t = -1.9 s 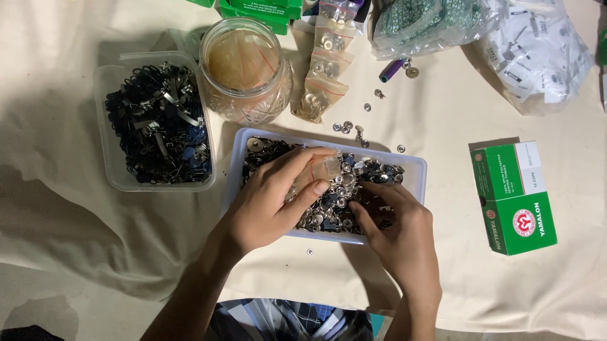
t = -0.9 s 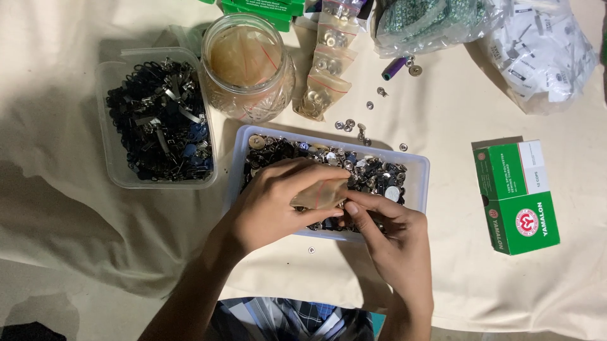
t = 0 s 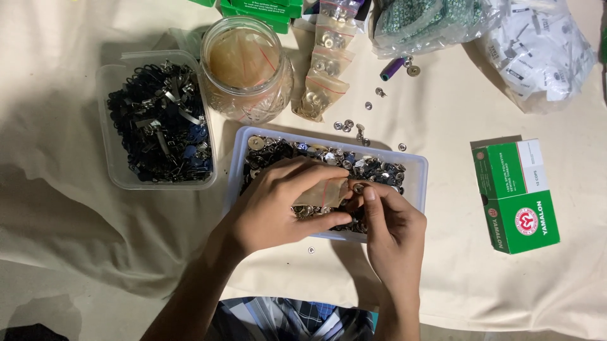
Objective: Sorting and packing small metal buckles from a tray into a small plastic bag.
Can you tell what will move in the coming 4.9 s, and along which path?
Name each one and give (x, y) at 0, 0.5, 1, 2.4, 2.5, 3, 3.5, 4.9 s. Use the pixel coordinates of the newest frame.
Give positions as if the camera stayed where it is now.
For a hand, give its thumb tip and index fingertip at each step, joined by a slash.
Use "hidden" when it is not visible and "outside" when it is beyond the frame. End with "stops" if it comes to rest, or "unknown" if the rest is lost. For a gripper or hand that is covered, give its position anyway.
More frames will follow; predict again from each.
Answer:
small clear zip bag with red stripe: (322, 193) (325, 195) (309, 161) (309, 161) (311, 163) (315, 164) (314, 165) (307, 155)
left hand: (348, 218)/(346, 174) (343, 210)/(344, 174) (323, 170)/(322, 150) (318, 169)/(325, 149) (319, 169)/(326, 149) (322, 173)/(329, 153) (321, 172)/(328, 150) (306, 161)/(308, 164)
right hand: (368, 191)/(351, 193) (361, 201)/(357, 189) (337, 208)/(336, 201) (315, 225)/(319, 213) (314, 226)/(319, 213) (318, 220)/(316, 213) (313, 220)/(311, 211) (352, 189)/(348, 178)

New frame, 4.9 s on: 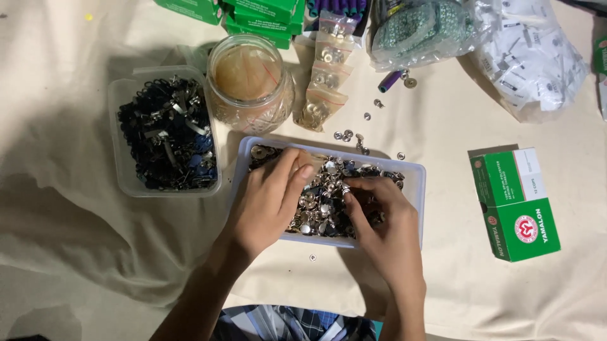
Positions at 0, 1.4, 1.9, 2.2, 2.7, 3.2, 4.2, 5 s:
small clear zip bag with red stripe: (305, 163) (305, 156) (308, 159) (331, 150) (336, 146) (326, 141) (301, 175) (300, 185)
left hand: (305, 168)/(307, 172) (301, 161)/(312, 154) (309, 164)/(317, 165) (341, 157)/(344, 156) (343, 146)/(354, 142) (333, 140)/(343, 135) (300, 172)/(296, 183) (324, 211)/(317, 174)
right hand: (350, 196)/(346, 185) (318, 207)/(324, 180) (351, 202)/(354, 189) (347, 194)/(344, 173) (339, 178)/(336, 170) (340, 175)/(339, 165) (353, 202)/(336, 192) (348, 214)/(340, 195)

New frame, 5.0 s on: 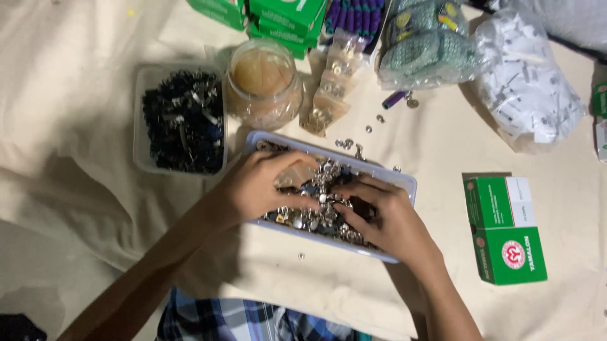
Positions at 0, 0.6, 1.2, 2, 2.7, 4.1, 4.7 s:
small clear zip bag with red stripe: (295, 175) (328, 158) (327, 166) (318, 159) (320, 160) (318, 168) (320, 168)
left hand: (314, 201)/(312, 168) (339, 162)/(342, 161) (336, 180)/(342, 149) (329, 161)/(320, 153) (335, 171)/(337, 165) (328, 179)/(337, 175) (330, 185)/(338, 175)
right hand: (337, 209)/(332, 191) (352, 188)/(346, 183) (321, 211)/(317, 203) (353, 194)/(354, 190) (354, 185)/(341, 179) (347, 194)/(341, 184) (337, 193)/(336, 183)

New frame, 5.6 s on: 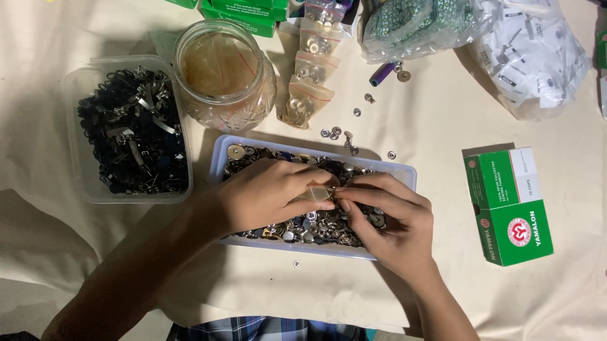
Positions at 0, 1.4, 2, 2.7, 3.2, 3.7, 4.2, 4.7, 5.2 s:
small clear zip bag with red stripe: (313, 193) (300, 161) (299, 166) (292, 166) (293, 164) (294, 160) (300, 175) (298, 168) (321, 154)
handful of small metal buckles: hidden hidden (322, 203) (325, 196) (323, 192) (332, 193) (335, 196) hidden hidden
left hand: (327, 206)/(331, 187) (311, 162)/(295, 153) (307, 179)/(300, 170) (314, 170)/(321, 180) (311, 175)/(322, 172) (317, 170)/(324, 172) (319, 182)/(326, 166) (316, 174)/(323, 159) (345, 162)/(346, 164)
right hand: (345, 201)/(340, 194) (351, 196)/(339, 173) (309, 243)/(319, 179) (346, 213)/(324, 177) (340, 201)/(329, 176) (350, 207)/(334, 169) (354, 206)/(338, 167) (346, 195)/(341, 170) (341, 211)/(333, 197)

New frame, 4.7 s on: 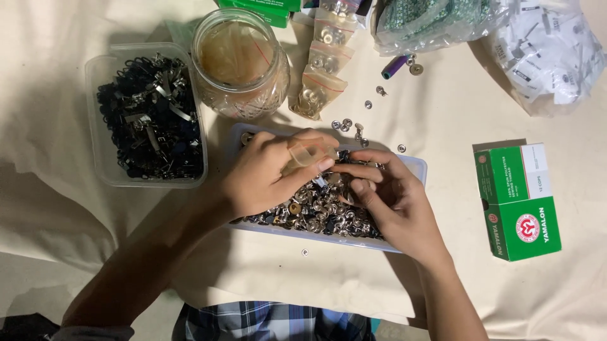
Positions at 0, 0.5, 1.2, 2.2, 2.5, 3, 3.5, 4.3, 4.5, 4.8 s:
small clear zip bag with red stripe: (309, 155) (333, 141) (286, 117) (300, 133) (315, 151) (275, 106) (260, 108) (317, 161) (314, 149) (301, 125)
small round silver buckle: hidden hidden hidden (362, 164) (372, 141) hidden hidden hidden hidden hidden
left hand: (327, 162)/(334, 147) (357, 150)/(357, 152) (273, 109)/(306, 100) (317, 144)/(318, 115) (335, 177)/(334, 128) (251, 101)/(288, 81) (235, 102)/(274, 82) (335, 188)/(342, 140) (329, 160)/(338, 132) (308, 127)/(313, 108)
right hand: (356, 183)/(351, 158) (351, 199)/(343, 184) (288, 204)/(277, 187) (371, 163)/(369, 162) (381, 141)/(379, 140) (318, 173)/(313, 177) (258, 194)/(265, 189) (361, 159)/(362, 156) (368, 158)/(364, 149) (300, 202)/(297, 188)

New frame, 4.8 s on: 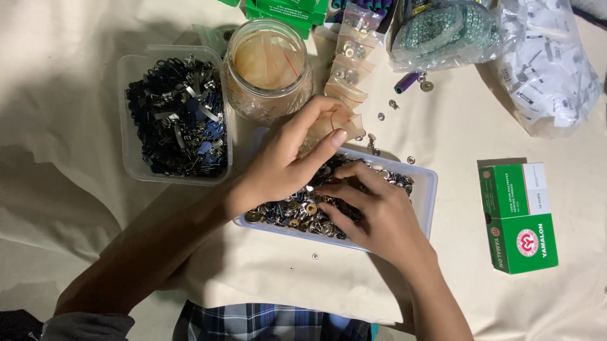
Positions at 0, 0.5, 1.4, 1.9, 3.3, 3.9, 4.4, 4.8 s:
small clear zip bag with red stripe: (333, 131) (334, 133) (342, 141) (338, 144) (346, 144) (344, 144) (336, 146) (333, 141)
left hand: (342, 133)/(344, 115) (345, 140)/(348, 117) (347, 142)/(358, 133) (350, 154)/(357, 126) (349, 144)/(369, 133) (352, 152)/(359, 131) (350, 145)/(356, 134) (350, 137)/(356, 127)
right hand: (323, 204)/(319, 191) (322, 202)/(317, 194) (345, 201)/(345, 189) (356, 181)/(350, 173) (355, 180)/(352, 172) (361, 184)/(352, 168) (341, 197)/(339, 191) (354, 180)/(359, 174)

